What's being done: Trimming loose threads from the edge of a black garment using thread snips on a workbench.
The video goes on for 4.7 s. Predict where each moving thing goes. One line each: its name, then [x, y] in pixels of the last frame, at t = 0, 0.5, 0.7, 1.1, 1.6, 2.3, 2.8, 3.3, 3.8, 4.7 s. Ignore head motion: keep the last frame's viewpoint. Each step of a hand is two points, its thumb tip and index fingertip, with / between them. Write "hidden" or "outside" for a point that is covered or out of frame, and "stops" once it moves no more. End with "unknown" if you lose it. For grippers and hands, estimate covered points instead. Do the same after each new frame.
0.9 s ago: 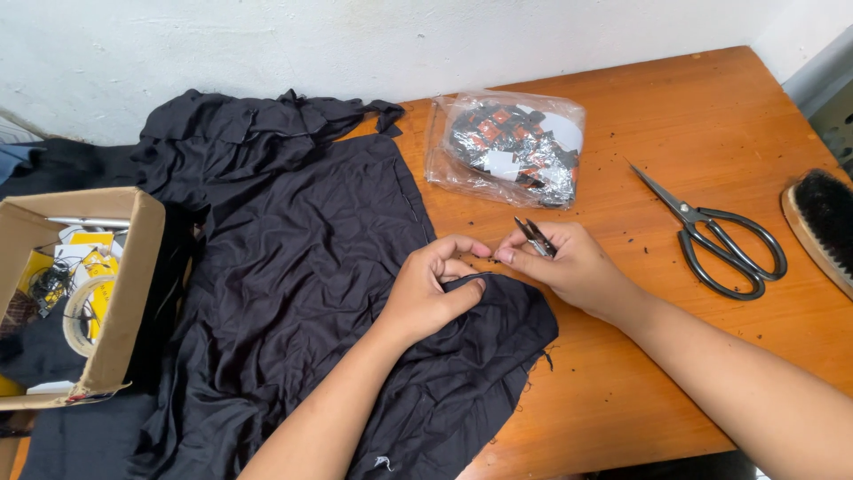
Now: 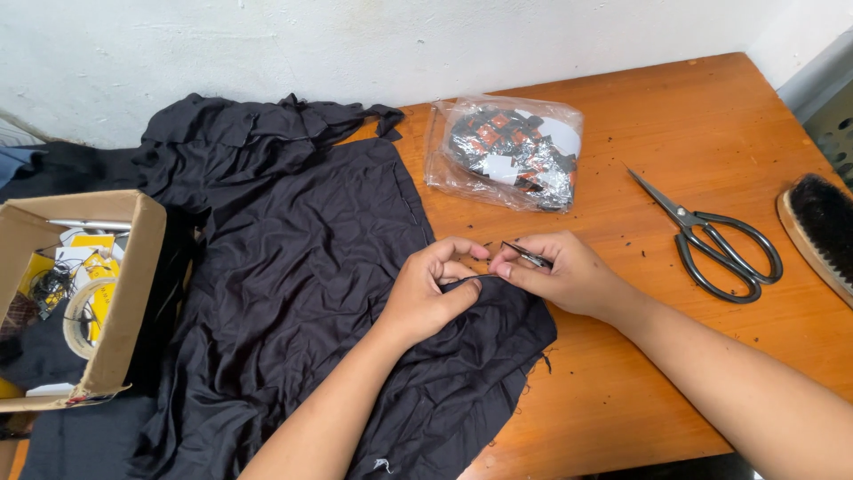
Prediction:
right hand: [493, 268]/[491, 267] [496, 267]/[489, 266] [501, 277]/[493, 270] [500, 278]/[491, 271] [502, 284]/[494, 274] [506, 287]/[499, 276] [499, 282]/[490, 273] [504, 280]/[494, 273] [511, 275]/[503, 278] [506, 288]/[495, 278]

